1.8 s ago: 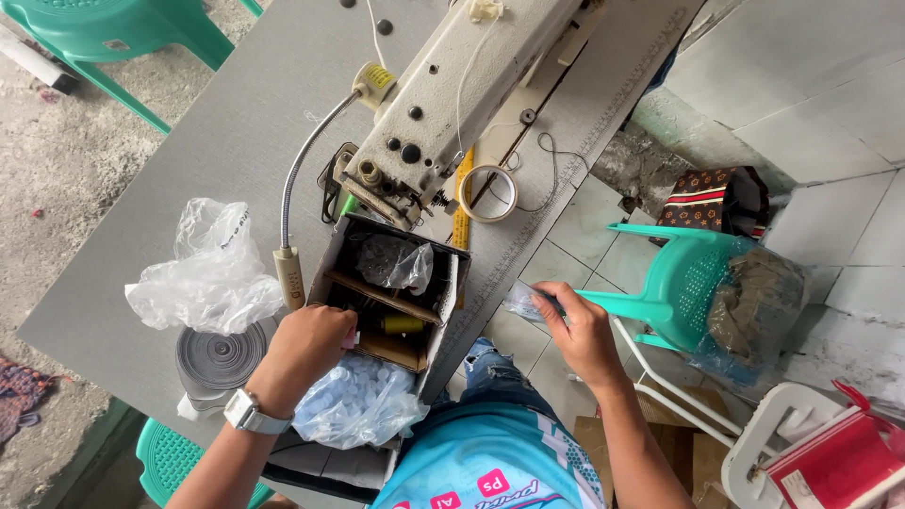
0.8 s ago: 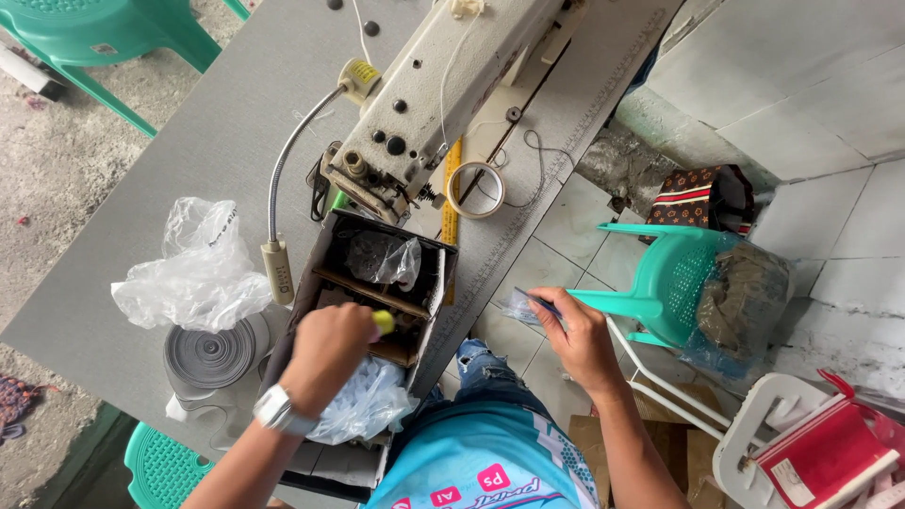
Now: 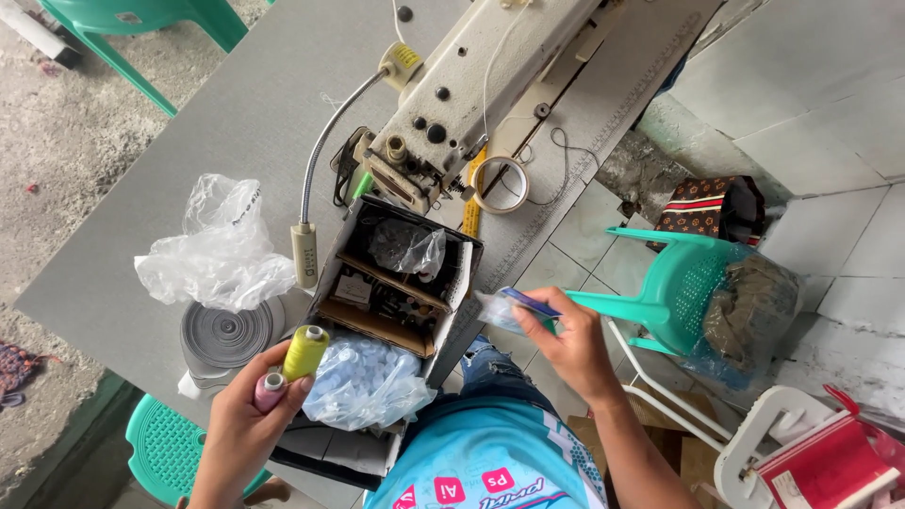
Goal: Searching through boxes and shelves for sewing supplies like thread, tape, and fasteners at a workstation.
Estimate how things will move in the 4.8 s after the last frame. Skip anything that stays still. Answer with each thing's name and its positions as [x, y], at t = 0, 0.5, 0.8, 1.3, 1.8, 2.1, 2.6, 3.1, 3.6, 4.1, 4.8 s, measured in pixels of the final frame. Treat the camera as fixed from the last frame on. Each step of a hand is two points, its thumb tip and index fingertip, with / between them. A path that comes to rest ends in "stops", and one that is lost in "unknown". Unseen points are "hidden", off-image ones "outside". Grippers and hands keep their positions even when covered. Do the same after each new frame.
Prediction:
yellow thread spool: [305, 352] [385, 369] [535, 409] [831, 345] outside [886, 183] [821, 120] [875, 97] [770, 62] outside [874, 30]
pink thread spool: [269, 392] [347, 400] [487, 415] [792, 333] [904, 256] [877, 175] [811, 122] [867, 99] [768, 75] outside [883, 63]
small clear and blue plastic packet: [506, 308] [454, 362] [519, 486] [782, 314] outside outside hidden hidden hidden hidden hidden
light gray tape roll: hidden hidden hidden outside outside outside outside outside outside [857, 78] [772, 73]
left hand: [308, 383]/[303, 349] [382, 404]/[391, 368] [526, 431]/[531, 397] [834, 362]/[798, 280] outside outside/[902, 153] [853, 137]/[817, 110] outside/[872, 89] [791, 78]/[774, 61] outside outside
right hand: [515, 314]/[520, 307] [436, 370]/[432, 348] [553, 425]/[548, 384] [862, 356]/[845, 309] outside outside outside outside outside outside outside

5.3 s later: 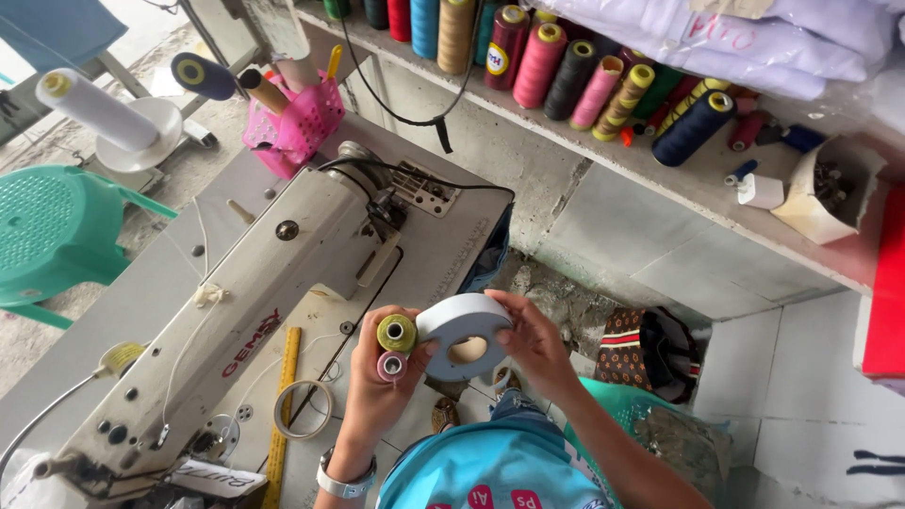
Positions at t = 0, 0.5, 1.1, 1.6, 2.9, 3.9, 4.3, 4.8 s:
yellow thread spool: [396, 332] [421, 330] [457, 336] [442, 331] [616, 293] [650, 270] [570, 285] [536, 307]
pink thread spool: [392, 366] [412, 358] [451, 366] [432, 360] [602, 315] [647, 292] [564, 305] [529, 327]
light gray tape roll: [464, 336] [494, 329] [512, 346] [509, 349] [660, 344] [724, 256] [778, 245] [786, 136]
left hand: [436, 345]/[412, 320] [454, 351]/[437, 323] [486, 357]/[470, 327] [474, 355]/[458, 321] [640, 317]/[633, 286] [680, 274]/[656, 265] [595, 292]/[577, 283] [560, 308]/[540, 300]
right hand: [500, 334]/[488, 297] [529, 326]/[534, 280] [542, 337]/[536, 315] [565, 346]/[552, 334] [678, 326]/[650, 297] [748, 277]/[744, 251] [798, 246]/[773, 232] [786, 137]/[791, 123]

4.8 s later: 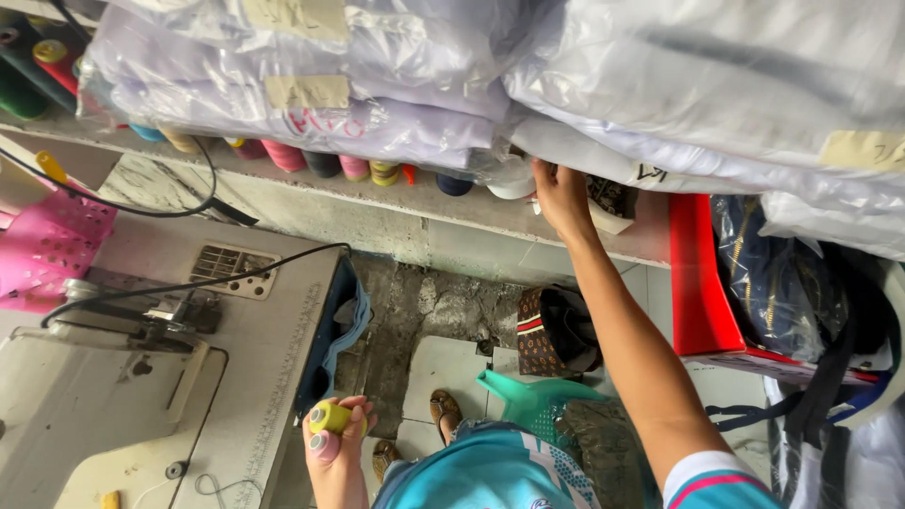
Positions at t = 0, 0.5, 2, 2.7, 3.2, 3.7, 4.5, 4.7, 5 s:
yellow thread spool: [330, 417] [326, 430] outside outside outside outside outside stops
pink thread spool: [324, 445] [319, 457] outside outside outside outside outside stops
light gray tape roll: [511, 175] [493, 168] [504, 170] stops
small white carton of metal fasteners: [611, 202] [611, 202] [413, 484] outside outside outside outside outside outside
left hand: [356, 409]/[338, 403] [353, 422]/[336, 418] outside outside outside outside outside outside outside
right hand: [536, 157]/[541, 138] [513, 152]/[517, 169] outside outside outside outside outside/[350, 499] outside outside

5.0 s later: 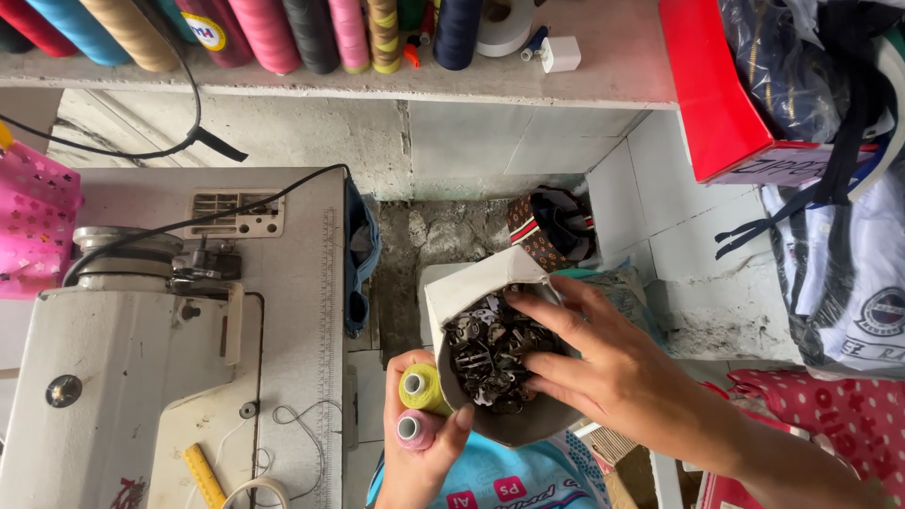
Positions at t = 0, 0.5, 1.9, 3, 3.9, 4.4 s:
yellow thread spool: [421, 387] [414, 379] [462, 336] [457, 340] [450, 326] [453, 315]
pink thread spool: [417, 430] [409, 417] [453, 357] [452, 363] [444, 347] [447, 337]
light gray tape roll: [503, 23] [503, 23] [503, 23] hidden [587, 45] [552, 39]
small white carton of metal fasteners: [502, 348] [495, 335] [690, 13] outside stops
left hand: [470, 410]/[438, 371] [457, 398]/[429, 363] [483, 328]/[465, 324] [478, 327]/[457, 331] [468, 315]/[450, 318] [471, 307]/[453, 308]
right hand: [529, 378]/[532, 365] [595, 371]/[583, 334] [679, 49]/[711, 38] [513, 10]/outside [592, 10]/[626, 14] [561, 27]/outside

